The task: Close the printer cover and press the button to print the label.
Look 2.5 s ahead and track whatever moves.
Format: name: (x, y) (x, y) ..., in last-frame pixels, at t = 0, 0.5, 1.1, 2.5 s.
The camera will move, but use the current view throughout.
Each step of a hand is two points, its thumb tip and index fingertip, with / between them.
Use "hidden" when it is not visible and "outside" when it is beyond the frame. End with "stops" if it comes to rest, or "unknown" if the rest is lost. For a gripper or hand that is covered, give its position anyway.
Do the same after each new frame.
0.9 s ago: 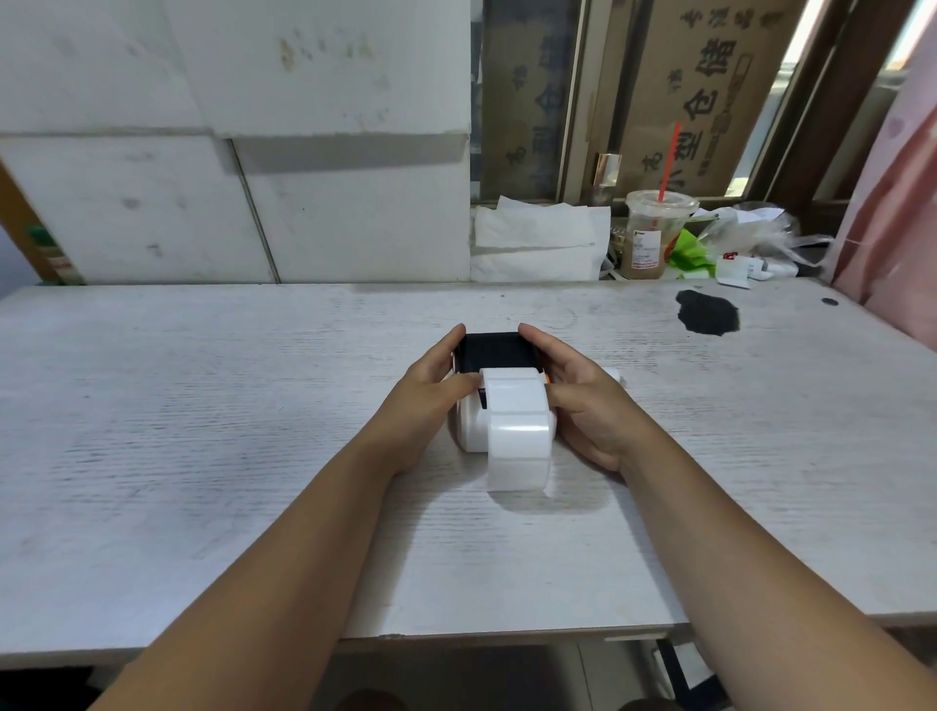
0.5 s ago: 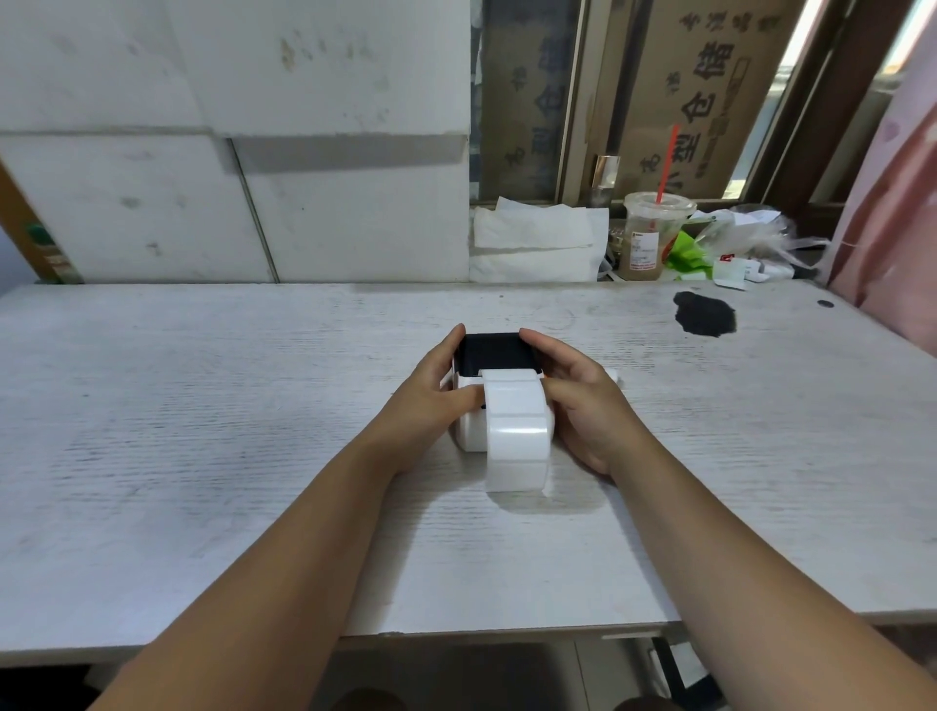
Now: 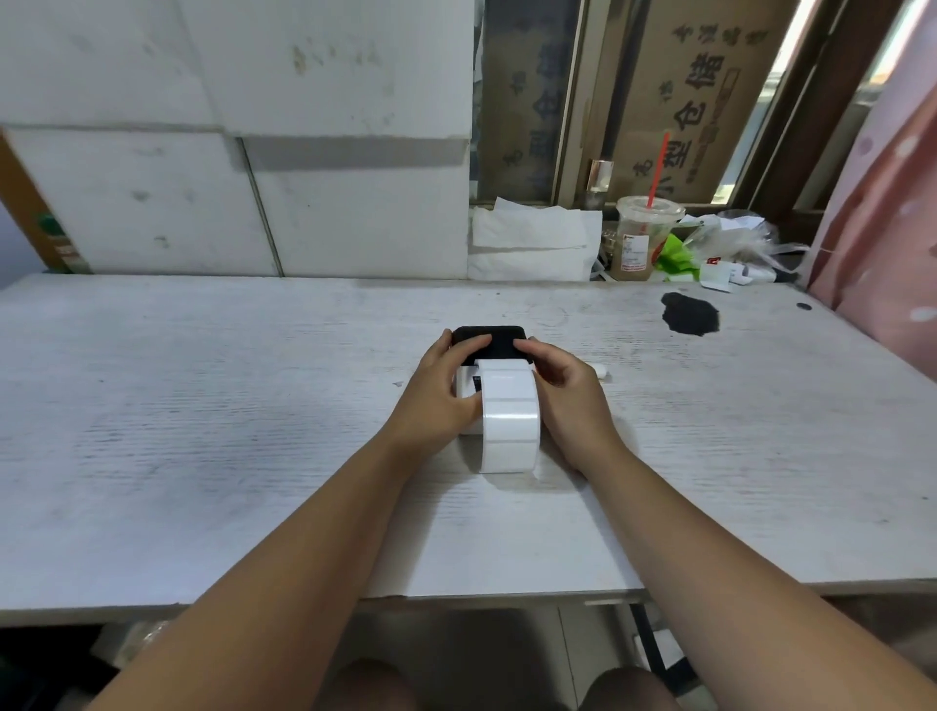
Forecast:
left hand: (496, 389)/(490, 331) (482, 372)/(488, 332) (488, 369)/(493, 357) (456, 346)/(464, 334)
right hand: (512, 367)/(510, 340) (513, 360)/(510, 343) (506, 375)/(499, 366) (539, 355)/(528, 343)

